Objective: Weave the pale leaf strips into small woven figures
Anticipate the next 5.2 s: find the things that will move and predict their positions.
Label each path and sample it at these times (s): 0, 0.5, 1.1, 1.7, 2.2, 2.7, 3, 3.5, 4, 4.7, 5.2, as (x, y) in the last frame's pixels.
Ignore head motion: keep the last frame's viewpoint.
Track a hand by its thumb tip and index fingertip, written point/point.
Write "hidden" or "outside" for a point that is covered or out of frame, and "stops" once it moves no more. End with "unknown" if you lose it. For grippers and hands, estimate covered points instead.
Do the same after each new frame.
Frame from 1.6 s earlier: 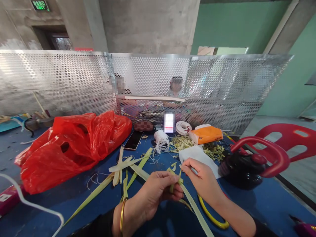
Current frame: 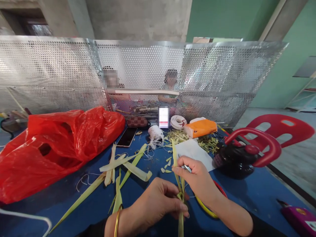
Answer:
pale green leaf strip weaving: (181, 195) (179, 189) (174, 181) (163, 164) (162, 162) (159, 162) (160, 161) (165, 164) (169, 167) (169, 169) (168, 172)
left hand: (188, 207)/(189, 206) (186, 190)/(185, 194) (178, 179)/(181, 189) (168, 165)/(171, 166) (166, 162)/(167, 164) (161, 159)/(163, 160) (160, 156)/(166, 160) (164, 161)/(167, 160) (167, 165)/(168, 164) (172, 169)/(173, 171) (172, 168)/(170, 173)
right hand: (174, 167)/(181, 173) (172, 164)/(175, 173) (176, 161)/(173, 158) (174, 186)/(171, 187) (159, 185)/(162, 191) (168, 187)/(178, 198) (167, 189)/(174, 200) (178, 172)/(178, 161) (175, 173)/(172, 175) (172, 165)/(173, 180) (175, 174)/(185, 184)

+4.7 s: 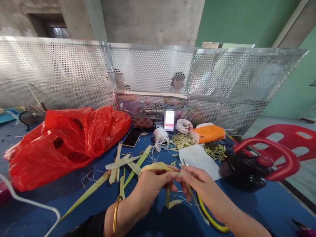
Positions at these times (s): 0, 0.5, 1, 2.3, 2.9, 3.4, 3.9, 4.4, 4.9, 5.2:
pale green leaf strip weaving: (176, 173) (175, 176) (175, 176) (180, 188) (179, 187) (181, 193) (176, 176) (174, 175) (173, 168) (173, 170)
left hand: (179, 173)/(179, 175) (179, 172)/(176, 177) (177, 169)/(178, 181) (180, 192)/(186, 197) (187, 196)/(189, 202) (191, 204)/(190, 211) (176, 168)/(181, 179) (178, 169)/(175, 174) (177, 172)/(181, 172) (176, 174)/(178, 172)
right hand: (179, 169)/(179, 185) (181, 178)/(191, 190) (185, 169)/(185, 176) (179, 174)/(176, 178) (177, 177)/(180, 184) (177, 178)/(179, 185) (185, 164)/(182, 169) (178, 178)/(186, 191) (172, 185)/(176, 191) (174, 185)/(178, 197)

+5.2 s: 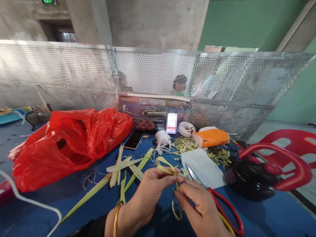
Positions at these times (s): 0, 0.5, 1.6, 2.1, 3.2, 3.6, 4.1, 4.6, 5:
pale green leaf strip weaving: (175, 174) (175, 175) (183, 190) (185, 192) (178, 180) (179, 180) (179, 183) (179, 186) (177, 182)
left hand: (179, 179)/(181, 178) (179, 179)/(180, 176) (188, 193)/(189, 199) (187, 187)/(191, 200) (180, 175)/(178, 184) (178, 177)/(177, 185) (180, 177)/(178, 185) (182, 178)/(179, 188) (180, 176)/(178, 184)
right hand: (177, 190)/(181, 204) (179, 179)/(182, 192) (184, 173)/(189, 184) (184, 170)/(188, 183) (179, 185)/(181, 188) (185, 176)/(188, 186) (186, 184)/(184, 185) (185, 186)/(182, 185) (191, 179)/(185, 175)

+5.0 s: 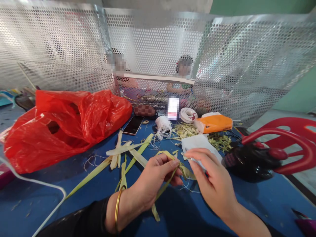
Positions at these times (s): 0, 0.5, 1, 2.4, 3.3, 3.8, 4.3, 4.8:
pale green leaf strip weaving: (178, 166) (179, 164) (175, 156) (180, 163) (178, 164) (179, 165) (180, 168) (179, 164)
left hand: (180, 160)/(178, 167) (182, 159)/(178, 169) (176, 152)/(171, 159) (179, 158)/(181, 166) (183, 163)/(177, 166) (182, 162)/(177, 165) (186, 166)/(180, 173) (181, 161)/(176, 169)
right hand: (192, 162)/(186, 158) (185, 162)/(184, 167) (193, 160)/(193, 161) (188, 161)/(183, 162) (183, 171)/(186, 179) (186, 162)/(183, 157) (186, 163)/(182, 167) (183, 163)/(181, 165)

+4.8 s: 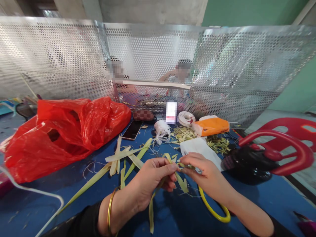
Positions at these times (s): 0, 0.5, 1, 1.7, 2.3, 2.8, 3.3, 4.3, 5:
pale green leaf strip weaving: (177, 169) (183, 184) (167, 167) (173, 176) (178, 170) (179, 167) (174, 169) (181, 175) (175, 166)
left hand: (179, 165)/(175, 174) (189, 195)/(189, 202) (170, 160)/(172, 163) (179, 173)/(178, 177) (178, 170)/(178, 173) (179, 165)/(176, 170) (176, 164)/(174, 166) (184, 176)/(180, 181) (177, 165)/(172, 172)
right hand: (181, 167)/(180, 169) (175, 176)/(179, 183) (173, 196)/(164, 189) (184, 190)/(176, 194) (180, 163)/(182, 172) (180, 162)/(180, 173) (184, 178)/(176, 178) (181, 168)/(178, 169) (216, 167)/(205, 164)

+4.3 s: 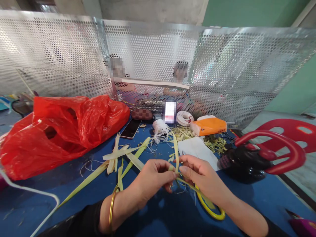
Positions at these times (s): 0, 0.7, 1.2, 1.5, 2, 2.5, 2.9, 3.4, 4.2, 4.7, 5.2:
pale green leaf strip weaving: (177, 173) (172, 165) (173, 169) (176, 173) (177, 173) (176, 172) (177, 172) (176, 171) (174, 173) (173, 170) (171, 180)
left hand: (181, 174)/(176, 179) (173, 163)/(169, 170) (177, 168)/(172, 173) (177, 173)/(173, 179) (178, 177)/(175, 181) (177, 177)/(175, 181) (177, 176)/(175, 180) (177, 175)/(174, 179) (174, 183)/(176, 185) (177, 175)/(174, 178) (174, 195)/(170, 196)
right hand: (178, 166)/(175, 168) (212, 166)/(201, 162) (225, 141)/(221, 136) (188, 168)/(193, 181) (187, 175)/(193, 188) (188, 176)/(193, 189) (187, 176)/(192, 187) (186, 173)/(192, 186) (181, 176)/(186, 188) (186, 170)/(184, 176) (175, 183)/(179, 184)

